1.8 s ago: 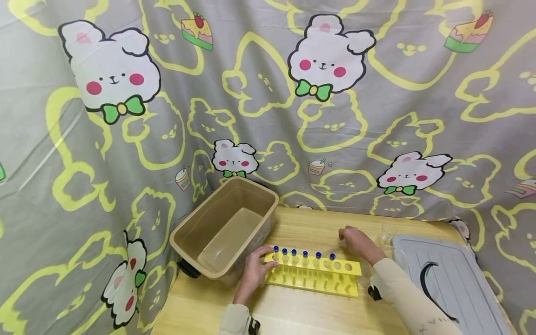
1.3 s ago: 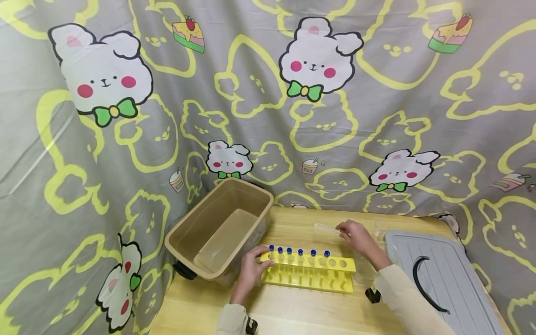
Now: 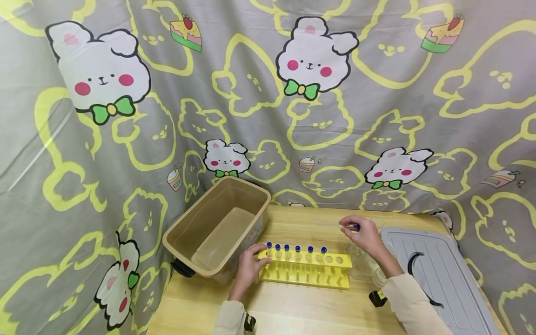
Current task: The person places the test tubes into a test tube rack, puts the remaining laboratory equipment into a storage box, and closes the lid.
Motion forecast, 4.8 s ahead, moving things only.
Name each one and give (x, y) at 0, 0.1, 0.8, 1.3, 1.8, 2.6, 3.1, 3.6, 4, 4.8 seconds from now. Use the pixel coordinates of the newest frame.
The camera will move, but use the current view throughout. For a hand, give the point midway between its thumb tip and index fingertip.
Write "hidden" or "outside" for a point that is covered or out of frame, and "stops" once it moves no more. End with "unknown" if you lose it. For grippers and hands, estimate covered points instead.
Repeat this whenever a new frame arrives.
clear test tube with blue cap: (345, 228) (345, 228) (341, 227) (344, 229) (340, 236) (336, 245) (332, 252) stops
right hand: (343, 228) (343, 228) (347, 223) (347, 224) (343, 232) (338, 242) (334, 249) stops

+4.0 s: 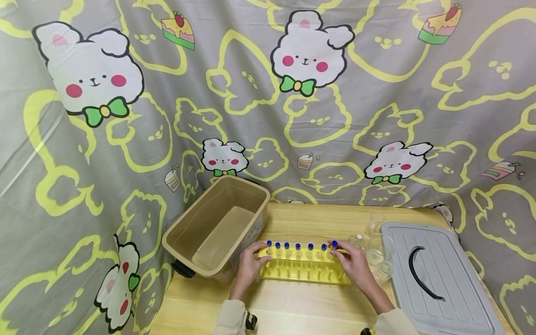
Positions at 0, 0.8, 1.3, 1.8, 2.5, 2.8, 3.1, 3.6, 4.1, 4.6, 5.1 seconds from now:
clear test tube with blue cap: (330, 252) (331, 253) (331, 256) (331, 254) (331, 254) (331, 250) (331, 248) (330, 241) (330, 233) (331, 227) (332, 221)
yellow test tube rack: (305, 263) (305, 263) (305, 263) (305, 263) (305, 263) (306, 261) (306, 257) (306, 252) (308, 244) (309, 238) (310, 232)
left hand: (271, 254) (270, 254) (270, 254) (270, 254) (270, 253) (270, 251) (271, 248) (272, 241) (274, 234) (276, 228) (278, 221)
right hand: (331, 251) (332, 248) (333, 251) (340, 250) (377, 254) (387, 264) (390, 270) stops

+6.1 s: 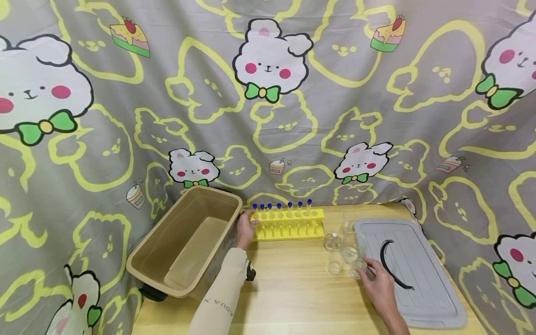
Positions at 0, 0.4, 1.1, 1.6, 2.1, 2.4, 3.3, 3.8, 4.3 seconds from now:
left hand: (257, 216) (258, 213) (257, 210) (252, 209) (242, 211) (215, 217) (139, 262) (139, 274) (137, 279)

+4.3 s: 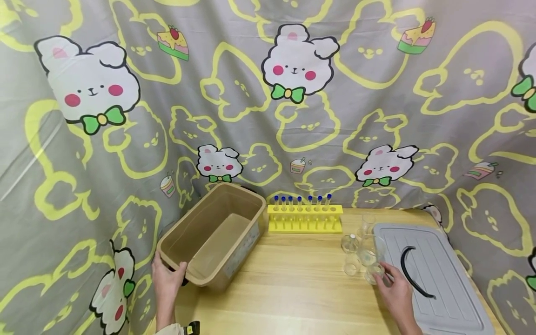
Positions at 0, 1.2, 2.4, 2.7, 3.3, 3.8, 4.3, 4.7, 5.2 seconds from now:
brown plastic storage box: (214, 236) (234, 256) (266, 263) (279, 261) (292, 256) (294, 252) stops
small clear glass bottle: (375, 274) (373, 276) (379, 266) (381, 266) (386, 262) (387, 258) (372, 243) (341, 228) (300, 219)
left hand: (166, 260) (175, 267) (208, 258) (221, 251) (237, 238) (242, 231) stops
right hand: (381, 271) (379, 273) (383, 264) (385, 262) (388, 261) (391, 257) (377, 240) (347, 223) (299, 216)

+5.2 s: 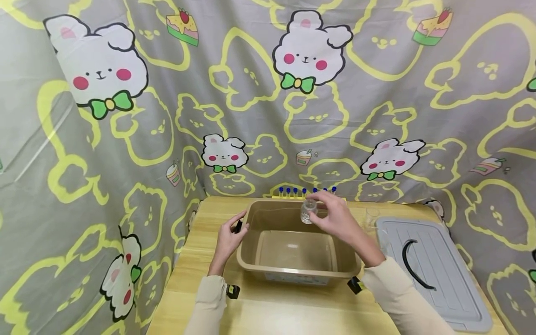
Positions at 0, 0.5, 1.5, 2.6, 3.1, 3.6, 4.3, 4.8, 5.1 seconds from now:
small clear glass bottle: (308, 211) (282, 210) (268, 224) (267, 231) stops
right hand: (308, 208) (281, 207) (269, 224) (267, 230) (268, 230) (281, 223) (314, 213) (357, 216) (376, 225)

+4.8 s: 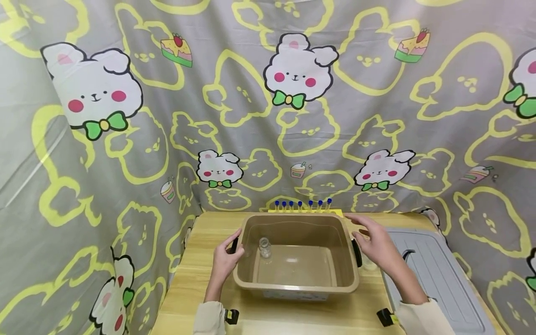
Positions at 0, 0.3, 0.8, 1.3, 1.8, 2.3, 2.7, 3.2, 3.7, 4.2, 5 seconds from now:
small clear glass beaker: hidden hidden hidden hidden hidden hidden hidden (362, 270) (370, 269) (383, 256) (349, 227)
right hand: (352, 227) (371, 235) (371, 258) (363, 266) (358, 268) (354, 270) (354, 270) (358, 270) (369, 269) (384, 255) (350, 221)

